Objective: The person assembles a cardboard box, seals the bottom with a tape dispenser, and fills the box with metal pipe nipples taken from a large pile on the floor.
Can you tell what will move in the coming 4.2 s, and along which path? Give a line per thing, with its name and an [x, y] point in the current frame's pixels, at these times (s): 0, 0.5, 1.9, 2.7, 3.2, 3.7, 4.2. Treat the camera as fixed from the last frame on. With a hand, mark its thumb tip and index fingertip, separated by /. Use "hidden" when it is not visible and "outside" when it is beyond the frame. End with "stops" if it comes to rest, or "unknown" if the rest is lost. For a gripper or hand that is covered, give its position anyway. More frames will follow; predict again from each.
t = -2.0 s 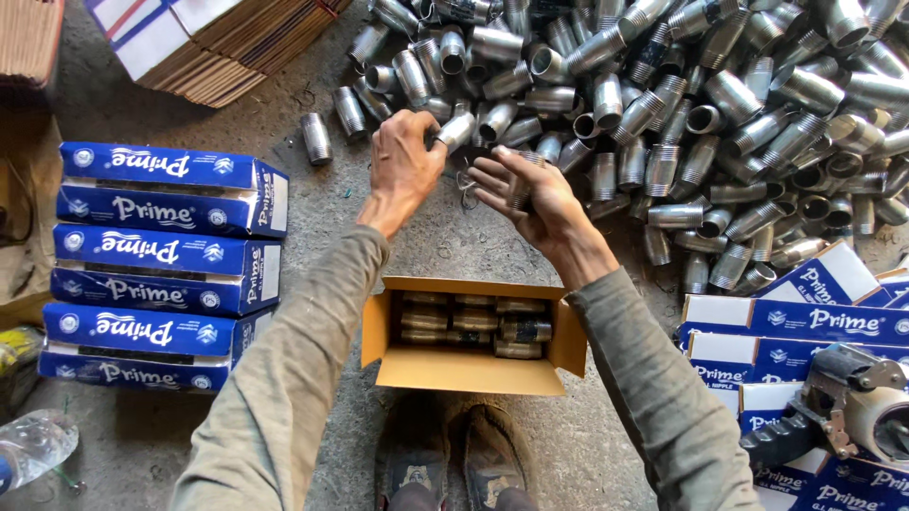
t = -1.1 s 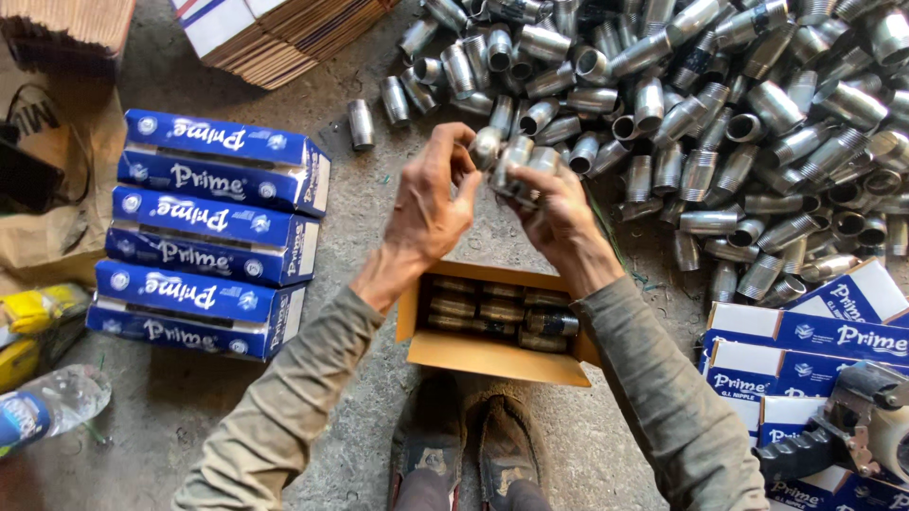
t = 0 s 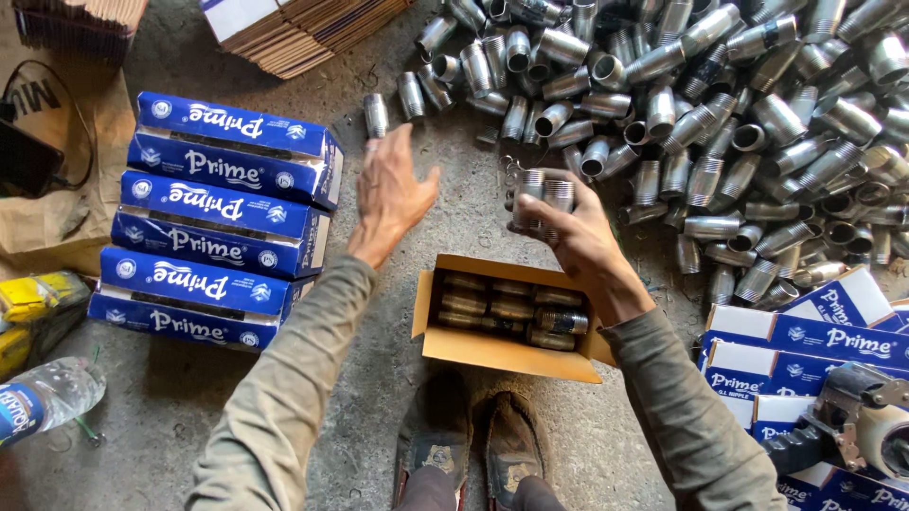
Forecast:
bunch of metal pipe nipples: [543, 199] [517, 194] [462, 305] hidden hidden hidden hidden
metal pipe nipple: [446, 182] [492, 195] hidden hidden hidden hidden hidden
bunch of metal pipe nipples: [406, 98] [406, 98] [406, 98] [406, 98] [418, 86] [409, 89] [495, 189]
left hand: [432, 172]/[420, 139] [505, 218]/[498, 157] [433, 279]/[425, 255] [420, 107]/[371, 79] [458, 94]/[412, 70] [429, 109]/[400, 78] [509, 196]/[461, 82]
right hand: [514, 197]/[531, 168] [497, 184]/[497, 162] [449, 333]/[447, 313] [436, 297]/[426, 291] [458, 254]/[458, 239] [495, 210]/[492, 198] [492, 173]/[490, 150]

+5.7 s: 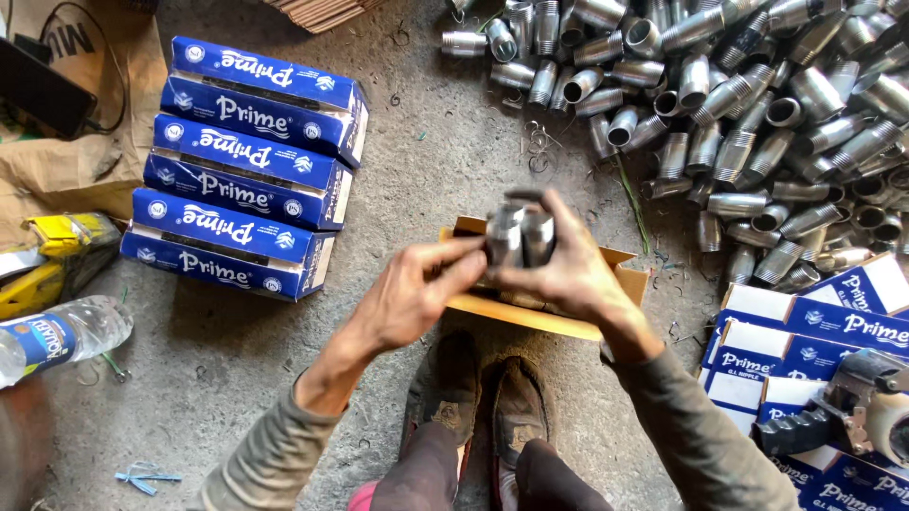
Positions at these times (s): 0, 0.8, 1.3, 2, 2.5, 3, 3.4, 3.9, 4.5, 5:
bunch of metal pipe nipples: [520, 236] [485, 262] hidden hidden hidden hidden hidden hidden hidden hidden
bunch of metal pipe nipples: hidden hidden hidden hidden hidden [686, 156] [698, 161] [716, 189] [699, 211] [577, 294]
bunch of metal pipe nipples: hidden hidden hidden hidden hidden hidden [583, 91] [584, 105] [600, 121] [526, 123]
left hand: [481, 248]/[497, 238] [447, 253]/[438, 252] [464, 256]/[449, 240] [433, 203]/[467, 182] [514, 124]/[495, 100] [650, 141]/[620, 61] [616, 142]/[614, 81] [610, 171]/[613, 114] [596, 147]/[608, 124] [560, 155]/[539, 121]
right hand: [483, 283]/[500, 192] [495, 280]/[482, 257] [563, 250]/[576, 226] [648, 235]/[579, 225] [702, 154]/[766, 143] [654, 142]/[734, 123] [673, 175]/[714, 145] [737, 186]/[750, 162] [716, 199]/[719, 173] [593, 327]/[565, 282]

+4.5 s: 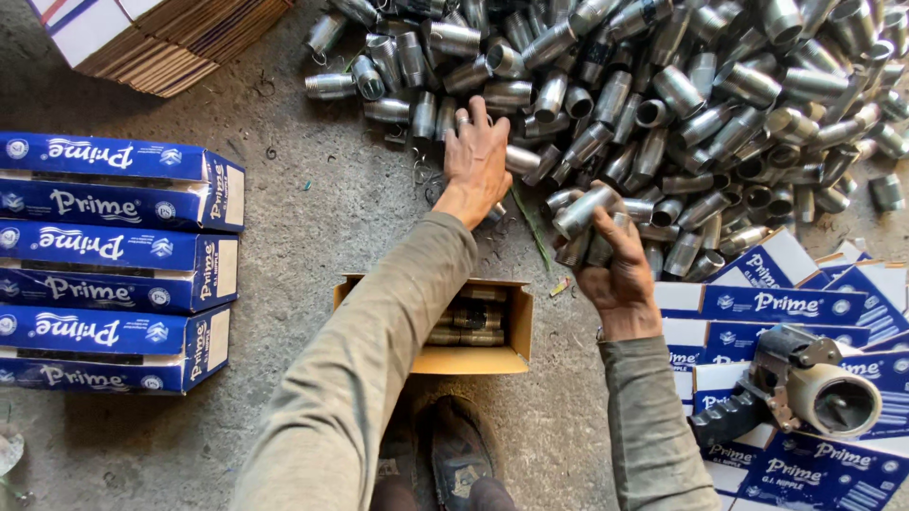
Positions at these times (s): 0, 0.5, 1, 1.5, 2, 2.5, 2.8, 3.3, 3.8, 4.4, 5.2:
bunch of metal pipe nipples: [585, 224] [472, 335] [417, 344] [367, 336] [355, 334] [399, 351] stops
bunch of metal pipe nipples: [486, 142] [385, 167] [282, 239] [281, 253] [297, 253] [318, 264] [367, 266] [433, 285] [485, 317] [489, 301] [466, 286]
left hand: [488, 167]/[494, 144] [423, 198]/[400, 164] [312, 254]/[293, 232] [303, 268]/[283, 239] [324, 269]/[305, 239] [348, 283]/[329, 249] [360, 273]/[375, 245] [428, 313]/[386, 237] [440, 342]/[416, 287] [454, 334]/[452, 305] [400, 306]/[403, 290]
right hand: [597, 211]/[598, 183] [494, 365]/[459, 324] [439, 361]/[392, 328] [358, 362]/[338, 327] [354, 355]/[342, 320] [361, 326]/[369, 297] [371, 305]/[388, 239] [443, 285]/[430, 246] [464, 354]/[468, 285] [484, 323]/[477, 281] [480, 305]/[494, 265]

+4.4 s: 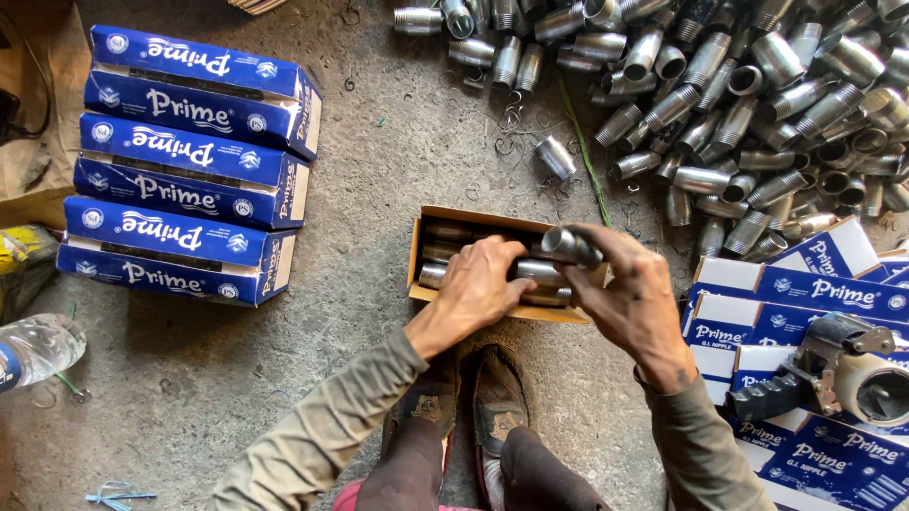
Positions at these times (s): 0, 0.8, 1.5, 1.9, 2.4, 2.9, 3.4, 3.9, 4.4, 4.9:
blue Prime cardboard box: [504, 264] [504, 264] [504, 264] [504, 265] [482, 233] [474, 230] [474, 237] [479, 239] [482, 226] [468, 195]
bunch of metal pipe nipples: [554, 258] [538, 239] [456, 239] [501, 245] hidden hidden hidden hidden hidden hidden
left hand: [521, 285]/[519, 258] [477, 248]/[481, 234] [409, 234]/[395, 213] [417, 254]/[410, 265] [416, 189]/[408, 199] [439, 201]/[425, 103] [445, 210]/[442, 191] [488, 234]/[468, 187] [436, 247]/[478, 186] [412, 228]/[487, 172]
right hand: [563, 272]/[563, 230] [568, 251]/[587, 214] [469, 265]/[466, 231] [574, 266]/[619, 246] [533, 288]/[541, 325] [495, 269]/[580, 199] [504, 292]/[496, 245] [501, 271]/[502, 249] [476, 287]/[479, 230] [460, 251]/[463, 207]

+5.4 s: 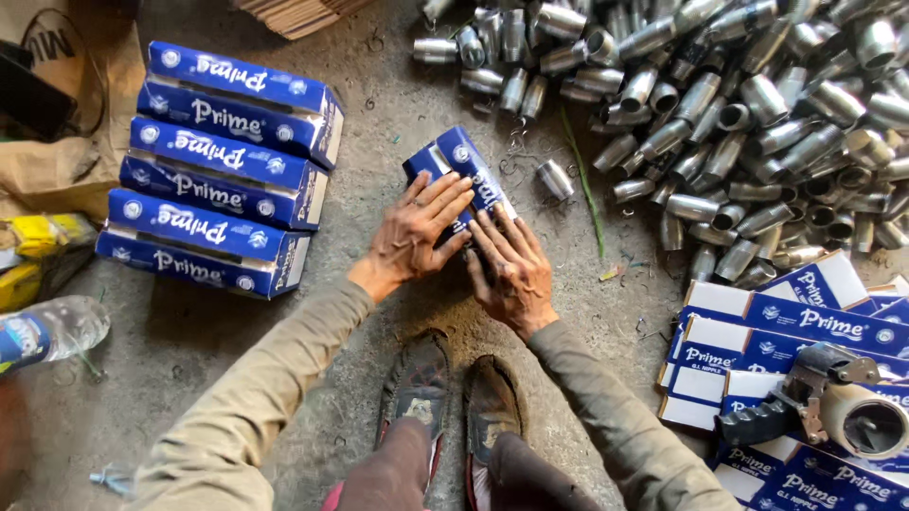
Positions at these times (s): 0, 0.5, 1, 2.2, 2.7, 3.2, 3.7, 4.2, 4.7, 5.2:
blue Prime cardboard box: [462, 199] [467, 211] [473, 209] [498, 211] [464, 214] [459, 219] [457, 220] [447, 225] [467, 218] [475, 223]
tape dispenser with black handle: [827, 402] [827, 402] [827, 402] [842, 407] [779, 209] [382, 63] [387, 80] [463, 180] [546, 315] [562, 329]
left hand: [477, 234]/[477, 191] [470, 228]/[481, 186] [504, 234]/[478, 175] [532, 254]/[485, 158] [512, 252]/[459, 162] [514, 248]/[459, 158] [513, 251]/[457, 158] [474, 272]/[449, 247] [498, 196]/[493, 168] [502, 212]/[495, 167]
right hand: [467, 250]/[469, 221] [484, 277]/[493, 250] [492, 288]/[497, 255] [784, 409]/[804, 431] [702, 276]/[724, 274] [415, 110]/[429, 99] [428, 140]/[449, 149] [476, 270]/[495, 234] [558, 376]/[567, 372] [559, 396]/[574, 376]

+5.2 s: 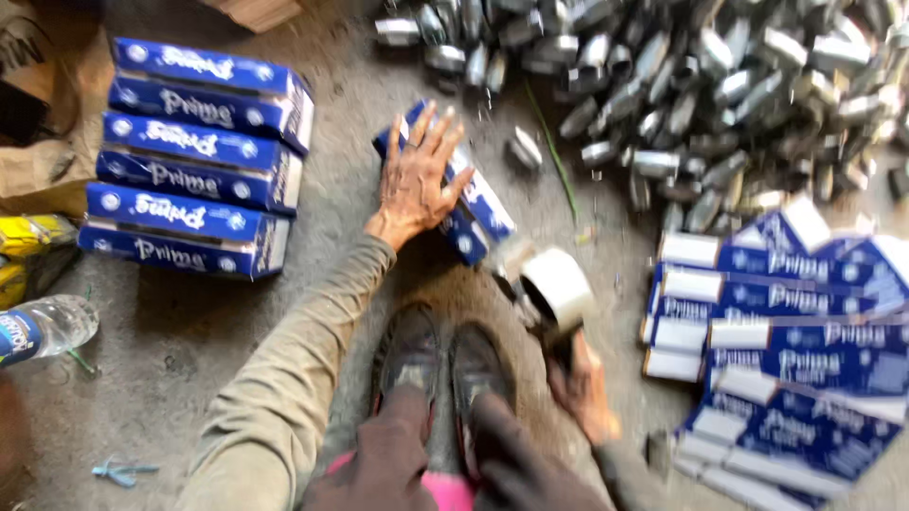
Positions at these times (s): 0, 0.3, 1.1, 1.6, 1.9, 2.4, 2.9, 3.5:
blue Prime cardboard box: [447, 185] [445, 176] [448, 179] [431, 165] [397, 215] [139, 352] [172, 305] [179, 301]
tape dispenser with black handle: [543, 288] [543, 265] [789, 320] hidden hidden hidden hidden hidden
left hand: [473, 173]/[464, 132] [497, 244]/[505, 189] [522, 216]/[502, 152] [401, 157]/[389, 171] [391, 220]/[371, 214] [90, 365]/[125, 335] [115, 320]/[137, 344] [83, 304]/[74, 321]
right hand: [544, 352]/[557, 332] [534, 324]/[541, 315] [732, 332]/[722, 365] [434, 236]/[469, 150] [402, 277]/[441, 187] [323, 346]/[326, 269] [325, 339]/[334, 269] [366, 321]/[375, 265]

